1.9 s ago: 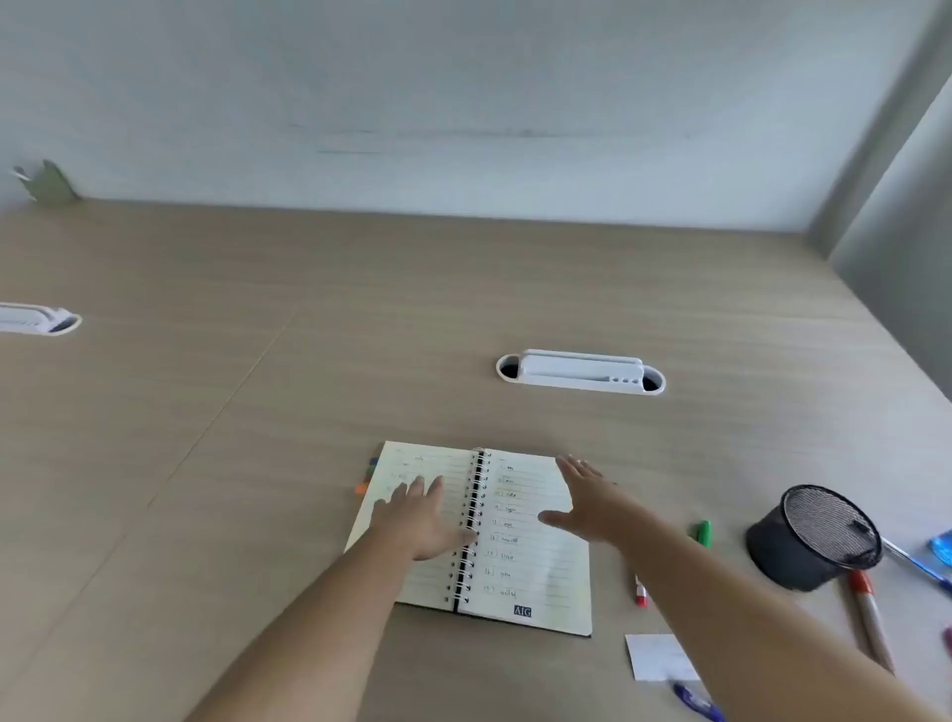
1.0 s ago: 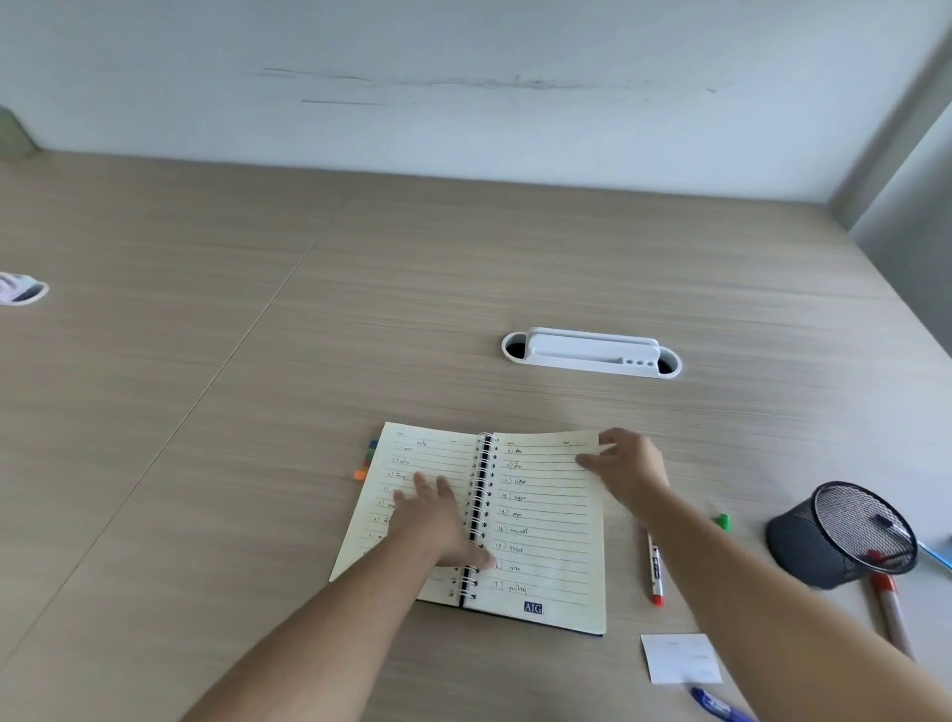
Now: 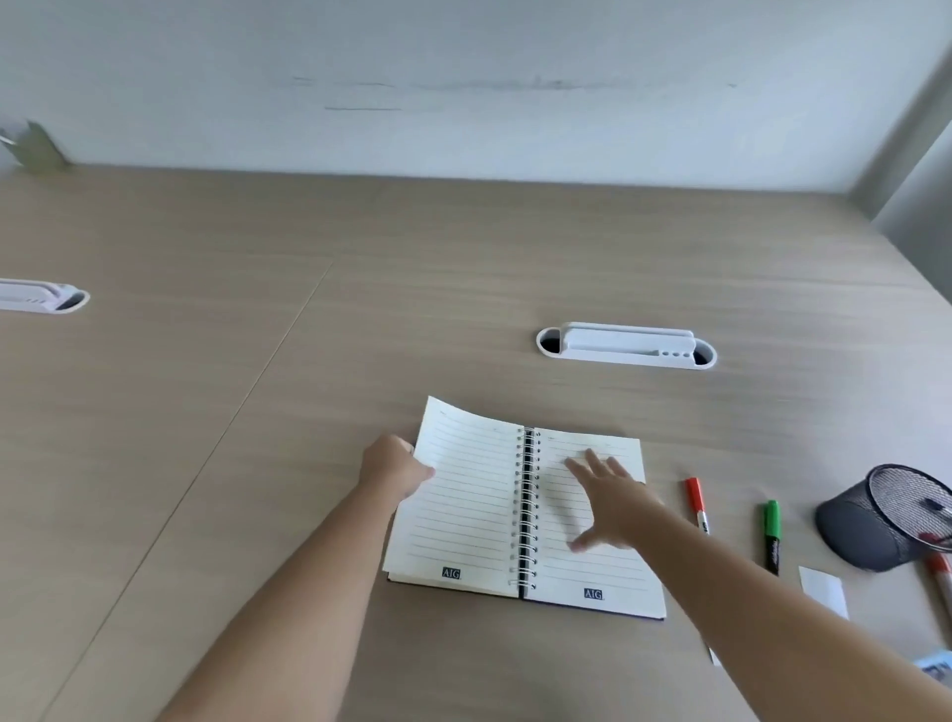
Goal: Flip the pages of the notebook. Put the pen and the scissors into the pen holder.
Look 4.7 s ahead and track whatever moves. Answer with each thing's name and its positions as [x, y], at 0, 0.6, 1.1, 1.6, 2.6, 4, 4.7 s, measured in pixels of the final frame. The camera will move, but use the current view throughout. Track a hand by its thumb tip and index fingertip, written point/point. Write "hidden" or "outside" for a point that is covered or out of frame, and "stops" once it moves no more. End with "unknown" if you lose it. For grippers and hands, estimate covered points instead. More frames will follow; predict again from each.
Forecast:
spiral notebook: [527, 512] [527, 515] [527, 514] [533, 425] [532, 412] stops
slim red-capped white marker: [698, 511] [698, 511] [698, 511] [698, 511] [712, 533] [896, 483] [875, 473]
green-capped black marker: [772, 539] [772, 539] [772, 539] [772, 539] [780, 560] [906, 487] [906, 487]
blue ballpoint pen: [807, 704] [807, 704] [807, 704] [807, 704] [807, 704] [807, 704] outside
light blue stapler: [934, 665] [934, 665] [934, 665] [934, 665] [934, 665] [934, 665] [902, 685]
left hand: [431, 475]/[422, 475] [469, 508]/[516, 467] [497, 577]/[482, 506] [502, 467]/[494, 419] [717, 512]/[684, 516] [926, 474]/[906, 449] [816, 713]/[806, 680]
right hand: [569, 549]/[567, 455] [568, 549]/[567, 451] [567, 602]/[576, 538] [574, 480]/[579, 428] [779, 516]/[792, 535] outside [944, 692]/[887, 639]

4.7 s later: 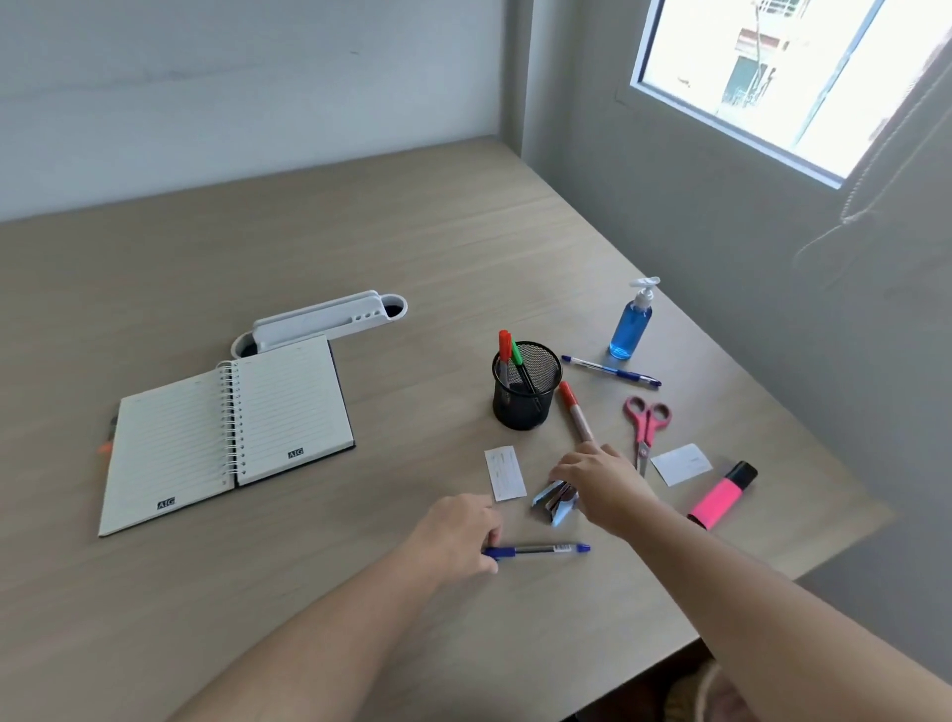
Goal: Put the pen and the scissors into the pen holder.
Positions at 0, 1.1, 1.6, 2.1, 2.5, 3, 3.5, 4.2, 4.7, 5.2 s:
blue ballpoint pen: [535, 549] [500, 366] [495, 357] stops
light blue stapler: [556, 500] [529, 380] stops
thick orange-red marker: [576, 415] [576, 415] [576, 415] [576, 415] [577, 425] [617, 399] [508, 339] [503, 353] [500, 361] [500, 361]
pink-handled scissors: [644, 432] [644, 432] [644, 432] [644, 432] [645, 437] [677, 352] [559, 303] [532, 334] stops
blue ballpoint pen: [611, 371] [611, 371] [611, 371] [611, 371] [611, 371] [611, 371] [611, 371] [611, 371] [611, 371] [602, 400]
pink highlighter: [721, 496] [721, 496] [721, 496] [721, 496] [721, 496] [721, 496] [721, 496] [721, 496] [721, 496] [743, 487]
left hand: [496, 558]/[492, 536] [492, 358]/[496, 354] [500, 354]/[481, 311] [610, 398]/[592, 398] [587, 416]/[562, 422] [631, 394]/[620, 395] [515, 334]/[503, 326] [541, 326]/[522, 315] [633, 376]/[626, 366] [622, 389]/[621, 385]
right hand: [576, 490]/[545, 473] [533, 359]/[533, 352] [551, 348]/[542, 343] [648, 402]/[667, 419] [634, 425]/[647, 425] [666, 336]/[670, 349] [558, 293]/[558, 296] [593, 331]/[605, 318] [749, 431]/[767, 452] [741, 450]/[761, 464]

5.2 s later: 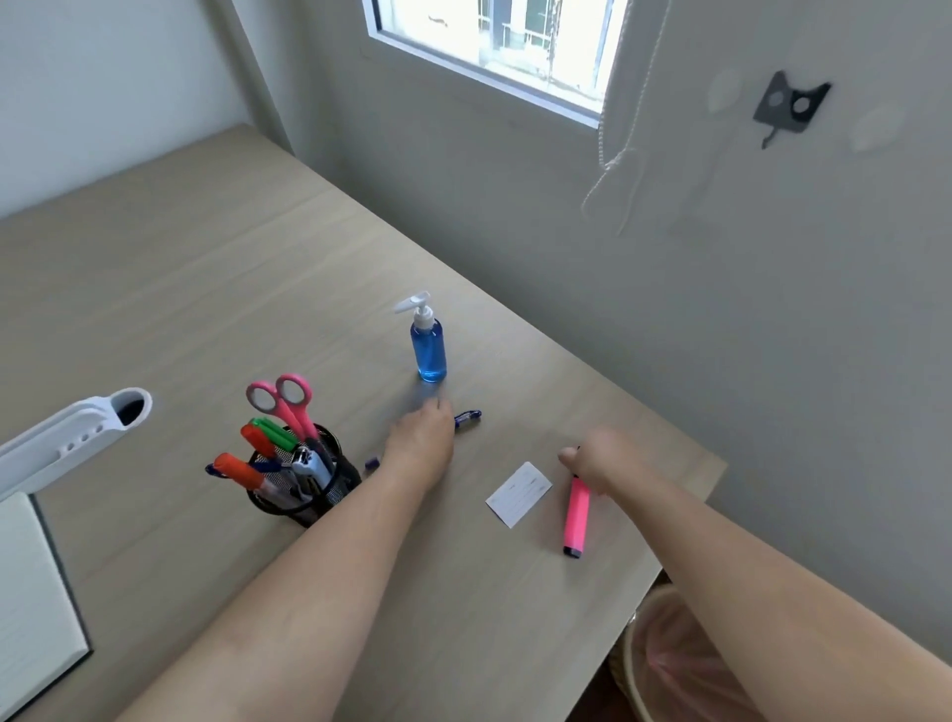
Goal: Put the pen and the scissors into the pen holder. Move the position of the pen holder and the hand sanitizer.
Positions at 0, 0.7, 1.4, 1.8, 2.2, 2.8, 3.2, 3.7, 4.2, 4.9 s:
blue ballpoint pen: [424, 441] [222, 394] [280, 463] outside stops
pink highlighter: [577, 512] [351, 371] [342, 463] [97, 443] stops
black mesh pen holder: [305, 479] [305, 479] [305, 479] [305, 479] [288, 491] [94, 462] stops
blue hand sanitizer pump bottle: [427, 344] [427, 344] [427, 344] [427, 344] [427, 344] [427, 344] [427, 344] [427, 344] [427, 344] [266, 330]
left hand: [439, 424]/[441, 415] [174, 376]/[175, 374] [251, 471]/[239, 455] [167, 477]/[152, 492] [239, 499]/[230, 490] [28, 474]/[9, 476] [21, 467]/[13, 470] [99, 342]/[87, 349] [414, 355]/[407, 320] [270, 333]/[256, 302]
right hand: [574, 455]/[592, 471] [312, 337]/[330, 344] [298, 456]/[285, 426] [354, 412]/[356, 413] [300, 459]/[302, 455] [94, 427]/[101, 425] [85, 422]/[98, 420] [265, 255]/[254, 266] [453, 363]/[447, 339] [283, 351]/[269, 322]

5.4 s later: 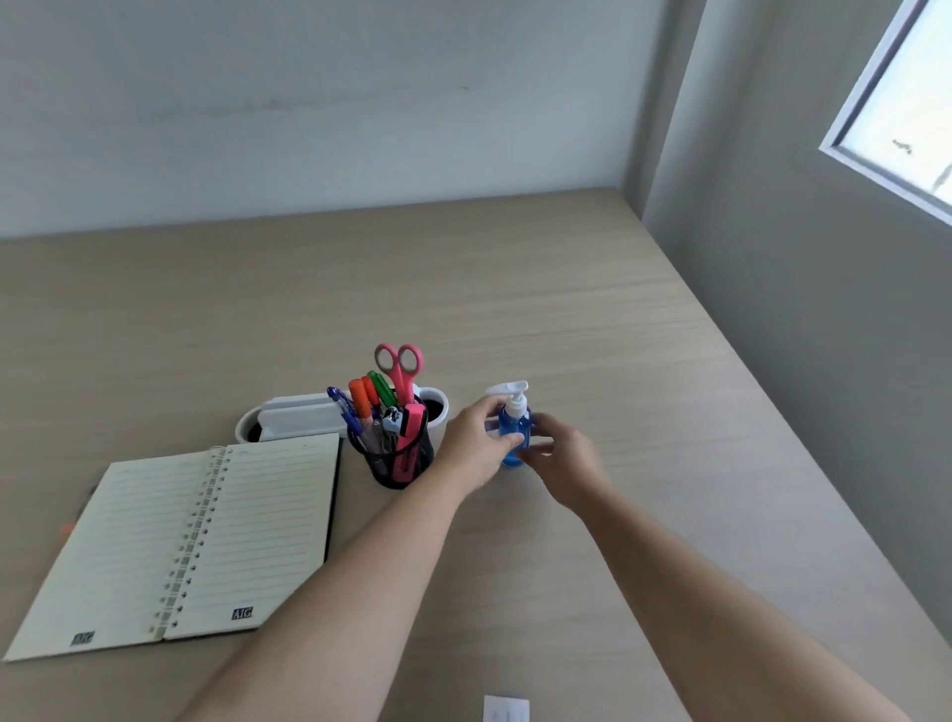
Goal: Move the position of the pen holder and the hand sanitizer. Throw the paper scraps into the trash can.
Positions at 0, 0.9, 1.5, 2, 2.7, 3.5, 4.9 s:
white paper scrap: hidden outside outside outside outside [631, 715] outside
white paper scrap: [506, 710] [506, 710] outside outside outside [663, 704] outside
left hand: [516, 439]/[519, 403] outside outside outside outside outside/[641, 718] outside
right hand: [521, 449]/[516, 415] outside/[513, 672] outside/[521, 703] outside outside outside outside

